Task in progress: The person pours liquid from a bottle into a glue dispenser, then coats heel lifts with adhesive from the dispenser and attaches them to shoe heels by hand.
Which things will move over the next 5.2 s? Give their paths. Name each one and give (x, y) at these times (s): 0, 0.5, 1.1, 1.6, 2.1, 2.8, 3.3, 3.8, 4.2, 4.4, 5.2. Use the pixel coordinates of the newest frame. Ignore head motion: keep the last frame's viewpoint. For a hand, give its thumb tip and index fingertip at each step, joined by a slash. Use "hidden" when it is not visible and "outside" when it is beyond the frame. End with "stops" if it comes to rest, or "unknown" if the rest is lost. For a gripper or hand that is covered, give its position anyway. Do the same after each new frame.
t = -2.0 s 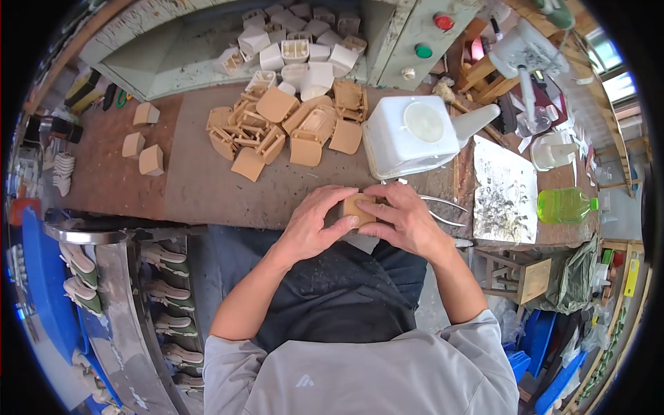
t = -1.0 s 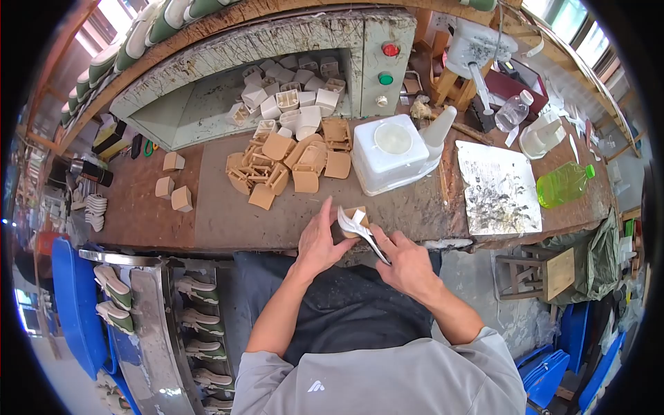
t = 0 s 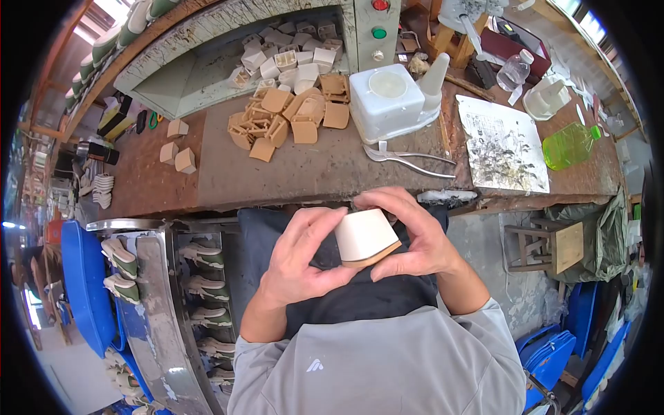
white shoe heel with tan lift: (366, 237) (371, 273) (360, 243) (359, 256) (358, 248) (328, 227) (316, 253) (156, 180) (161, 178) stops
left hand: (353, 262)/(344, 209) (355, 279)/(349, 245) (355, 261)/(340, 211) (348, 269)/(343, 227) (349, 268)/(343, 220) (324, 264)/(302, 201) (307, 270)/(288, 223) (153, 184)/(157, 187) (154, 196)/(154, 207) (153, 204)/(154, 214) (224, 119)/(226, 113)
right hand: (369, 276)/(362, 200) (362, 304)/(355, 246) (365, 285)/(363, 194) (356, 293)/(346, 224) (349, 285)/(347, 216) (343, 279)/(336, 197) (310, 280)/(290, 223) (317, 180)/(320, 161) (324, 176)/(323, 164) (324, 175)/(322, 163) (279, 170)/(277, 142)

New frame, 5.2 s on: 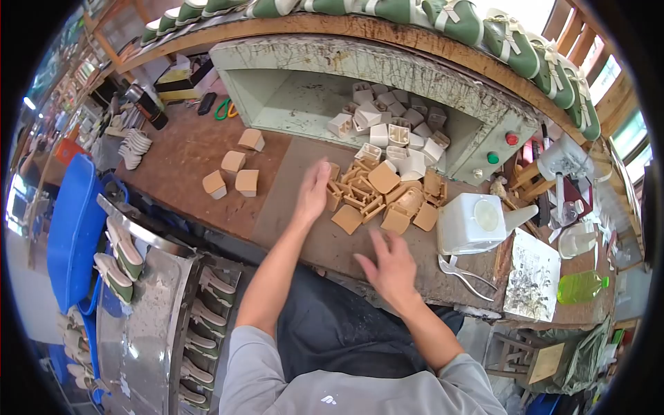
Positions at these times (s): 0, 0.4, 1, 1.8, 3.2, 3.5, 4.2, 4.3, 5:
white shoe heel: (340, 124) (340, 124) (365, 111) (389, 266) (397, 253) (397, 253) (418, 272) stops
tan heel lift: hidden hidden hidden (437, 261) (422, 271) (424, 271) (488, 209) stops
left hand: (325, 169)/(324, 161) (363, 188)/(344, 177) (374, 118)/(359, 101) (393, 282)/(394, 253) (488, 393)/(502, 384) (455, 403)/(466, 393) (414, 285)/(418, 249) stops
right hand: (366, 253)/(378, 227) (385, 242)/(393, 216) (394, 226)/(401, 209) (441, 273)/(452, 264) (415, 284)/(427, 271) (419, 285)/(430, 272) (489, 229)/(494, 210) stops

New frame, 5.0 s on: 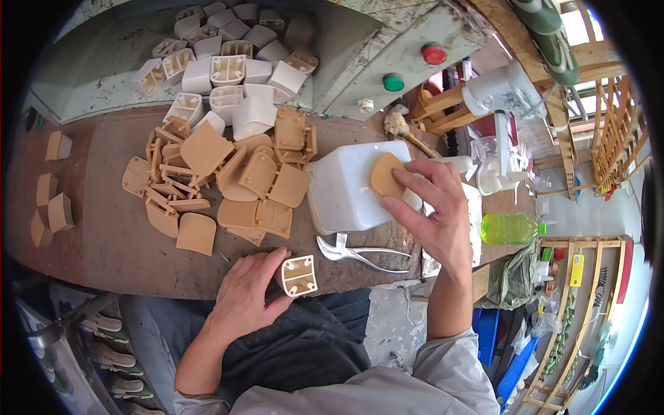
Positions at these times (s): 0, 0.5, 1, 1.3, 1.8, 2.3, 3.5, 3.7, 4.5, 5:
metal pliers: (358, 254) (358, 254) (358, 254) (358, 254) (358, 254) (363, 281) (361, 264) stops
white shoe heel: (298, 276) (298, 275) (295, 275) (287, 276) (286, 274) (287, 270) (349, 387) (362, 401) outside outside
tan heel lift: (388, 176) (414, 228) (318, 283) (303, 276) (302, 275) (301, 270) (369, 398) (371, 414) outside outside
left hand: (287, 296)/(281, 248) (288, 295)/(280, 244) (287, 296)/(278, 244) (289, 297)/(284, 248) (298, 299)/(291, 257) (299, 294)/(276, 248) (344, 404)/(359, 401) outside/(359, 414) outside outside
right hand: (391, 201)/(401, 172) (421, 285)/(413, 220) (329, 313)/(324, 279) (315, 300)/(306, 274) (316, 303)/(310, 273) (367, 308)/(377, 272) (372, 414)/(364, 357) outside/(376, 395) outside outside

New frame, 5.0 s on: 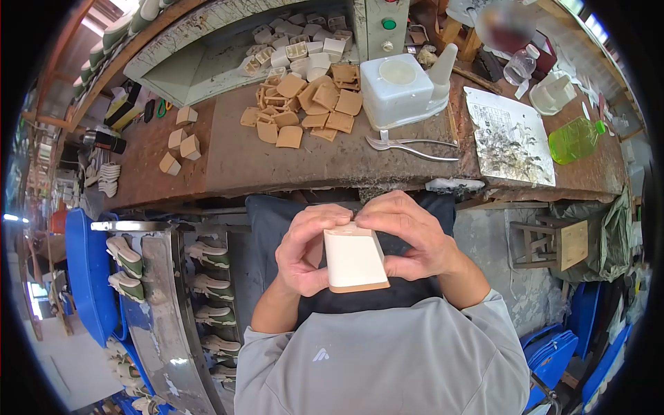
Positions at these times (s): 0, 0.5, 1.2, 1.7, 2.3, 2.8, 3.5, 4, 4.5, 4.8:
white shoe heel: (354, 257) (343, 241) (256, 183) (287, 209) (209, 120) stops
tan heel lift: (359, 287) (350, 268) (262, 201) (290, 233) (209, 118) (202, 118) stops
white shoe heel: (250, 65) (250, 65) (250, 65) (250, 65) (250, 65) (250, 66) (303, 162) (308, 163) (359, 164) (360, 165)
tan heel lift: (290, 85) (290, 85) (290, 85) (290, 85) (290, 85) (283, 86) (349, 150) (386, 143) (401, 69) (397, 69)
left hand: (350, 272)/(332, 221) (349, 258)/(328, 207) (265, 201)/(230, 164) (285, 237)/(250, 189) (203, 113)/(199, 121) (251, 67)/(238, 62) (285, 158)/(288, 135) (319, 166)/(287, 143) (351, 172)/(333, 131) (351, 172)/(336, 130)
right hand: (369, 273)/(359, 221) (366, 284)/(345, 202) (283, 216)/(265, 152) (301, 241)/(275, 176) (325, 154)/(330, 135) (292, 92)/(284, 78) (350, 167)/(356, 147) (386, 160)/(392, 133) (406, 82)/(401, 62) (403, 83)/(399, 62)

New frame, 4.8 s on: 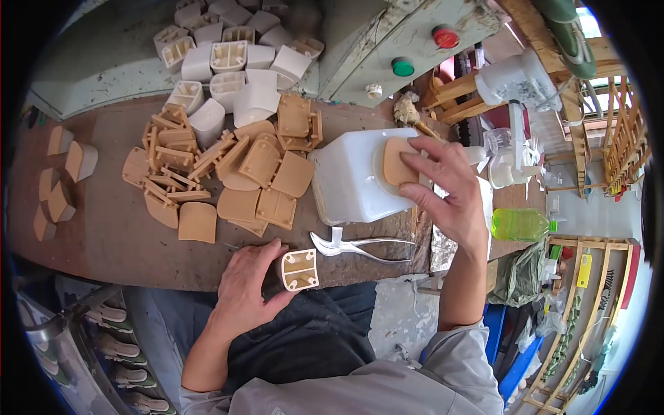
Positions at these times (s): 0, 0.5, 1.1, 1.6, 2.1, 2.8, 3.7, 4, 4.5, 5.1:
metal pliers: (355, 247) (355, 247) (355, 247) (355, 247) (355, 247) (355, 247) (319, 288) (386, 253) (392, 250) (392, 250)
white shoe heel: (299, 270) (300, 269) (300, 266) (300, 269) (283, 272) (289, 271) (297, 267) (331, 353) (370, 407) outside
tan heel lift: (399, 162) (394, 158) (410, 168) (412, 264) (302, 272) (305, 273) (306, 262) (333, 342) outside outside
left hand: (291, 289)/(277, 238) (289, 288)/(283, 241) (287, 284)/(281, 239) (286, 285)/(280, 238) (288, 288)/(278, 238) (299, 291)/(294, 254) (296, 286)/(274, 234) (338, 369)/(303, 299) (344, 414)/(366, 414) outside
right hand: (403, 195)/(411, 159) (397, 192)/(409, 156) (409, 201)/(425, 167) (424, 321)/(410, 240) (315, 295)/(309, 265) (347, 289)/(361, 238) (352, 315)/(347, 283) (401, 283)/(408, 252) outside/(384, 409) outside

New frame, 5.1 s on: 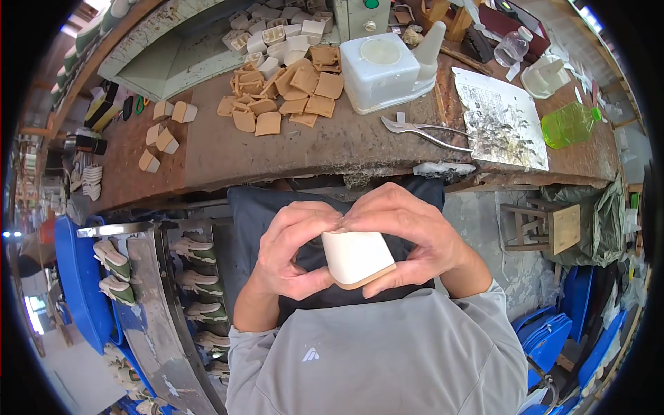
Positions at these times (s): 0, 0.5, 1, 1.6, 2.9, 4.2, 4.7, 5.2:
white shoe heel: (357, 256) (351, 227) (348, 238) (138, 142) (147, 134) stops
tan heel lift: (367, 279) (360, 260) (347, 268) (130, 142) (142, 132) stops
white shoe heel: (253, 61) (253, 61) (253, 61) hidden (257, 63) (329, 146) (330, 143) (331, 141)
tan heel lift: (268, 123) (268, 123) (268, 123) (268, 123) (299, 135) (385, 47) (391, 52) (364, 86)
left hand: (342, 264)/(335, 221) (347, 257)/(326, 204) (343, 261)/(325, 211) (148, 129)/(143, 132) (262, 65)/(249, 64) (331, 162)/(315, 123) (328, 163)/(314, 120) (326, 161)/(313, 118)
right hand: (362, 294)/(347, 225) (366, 281)/(359, 168) (350, 283)/(333, 197) (323, 154)/(325, 132) (298, 151)/(304, 131) (385, 60)/(386, 40) (389, 65)/(391, 44) (364, 106)/(355, 76)

